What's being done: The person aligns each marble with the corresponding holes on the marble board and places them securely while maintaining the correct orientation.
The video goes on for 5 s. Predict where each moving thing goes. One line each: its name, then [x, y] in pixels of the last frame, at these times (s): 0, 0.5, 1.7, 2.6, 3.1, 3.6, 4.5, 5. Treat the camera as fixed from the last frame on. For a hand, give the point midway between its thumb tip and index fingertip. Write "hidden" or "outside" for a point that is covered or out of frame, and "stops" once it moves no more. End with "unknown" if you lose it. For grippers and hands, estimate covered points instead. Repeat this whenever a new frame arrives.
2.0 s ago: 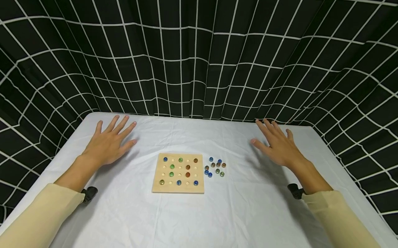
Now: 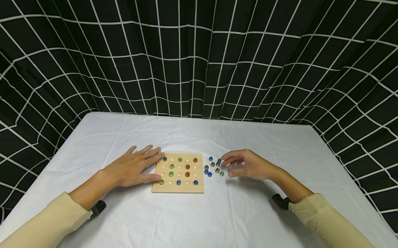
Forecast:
light green glass marble: [221, 174] [221, 174] [222, 173] [220, 172] [209, 167] [200, 169] [195, 174] [195, 174]
right hand: [228, 168] [227, 169] [223, 172] [221, 170] [212, 166] [201, 170] [196, 172] [217, 157]

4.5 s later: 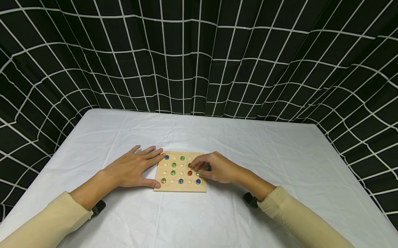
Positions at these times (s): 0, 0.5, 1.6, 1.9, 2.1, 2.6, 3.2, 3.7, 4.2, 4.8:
amber glass marble: hidden hidden [225, 163] [226, 163] [225, 162] [224, 165] [221, 164] [220, 164] [216, 160] [206, 162]
right hand: [199, 171] [220, 156] [228, 162] [227, 162] [227, 162] [228, 163] [225, 164] [224, 163] [219, 160] [209, 160]

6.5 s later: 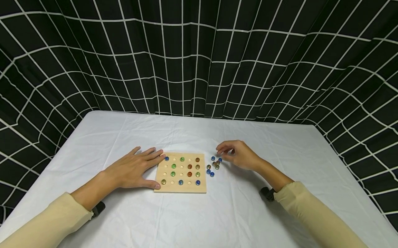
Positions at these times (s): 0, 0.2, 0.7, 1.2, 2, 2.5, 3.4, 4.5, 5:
dark blue glass marble: [220, 160] [220, 160] [220, 160] [220, 159] [210, 157] [200, 168] [189, 181] stops
right hand: [223, 155] [223, 157] [223, 160] [223, 159] [212, 157] [202, 168] [191, 182] [212, 154] [214, 156]

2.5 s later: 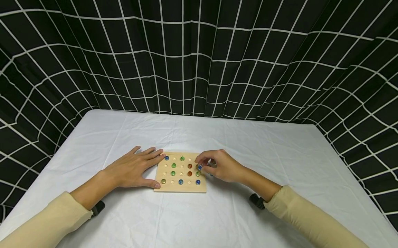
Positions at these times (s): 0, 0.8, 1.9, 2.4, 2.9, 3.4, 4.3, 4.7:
dark blue glass marble: [200, 167] [189, 181] stops
blue glass marble: [213, 158] [213, 158] [213, 158] [213, 158] [213, 157] [210, 155] [193, 156] [190, 158]
right hand: [202, 168] [191, 181] [213, 153] [215, 156] [215, 157] [212, 154] [194, 156] [191, 158]

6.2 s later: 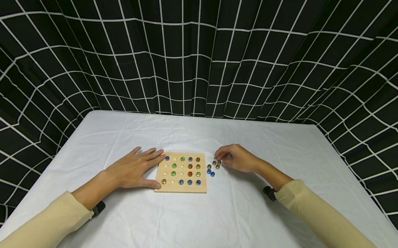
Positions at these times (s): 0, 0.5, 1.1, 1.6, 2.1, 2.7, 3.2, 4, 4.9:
golden brown glass marble: [219, 163] [219, 162] [213, 157] [201, 160] [187, 166] [181, 174] stops
right hand: [222, 161] [222, 161] [216, 156] [203, 159] [189, 166] [184, 172] [190, 162] [217, 158] [215, 161]

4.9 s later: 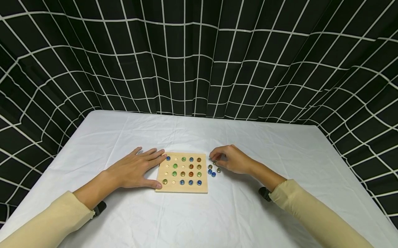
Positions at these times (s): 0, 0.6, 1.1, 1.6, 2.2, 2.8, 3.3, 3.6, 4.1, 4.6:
brown glass marble: [215, 163] [201, 160] [189, 162] [184, 165] stops
olive green glass marble: [219, 170] hidden hidden hidden hidden hidden [219, 170] [219, 170] [217, 168] [206, 164]
right hand: [216, 162] [204, 158] [191, 161] [185, 165] [194, 158] [215, 163] [222, 169] [220, 169] [219, 167] [208, 165]

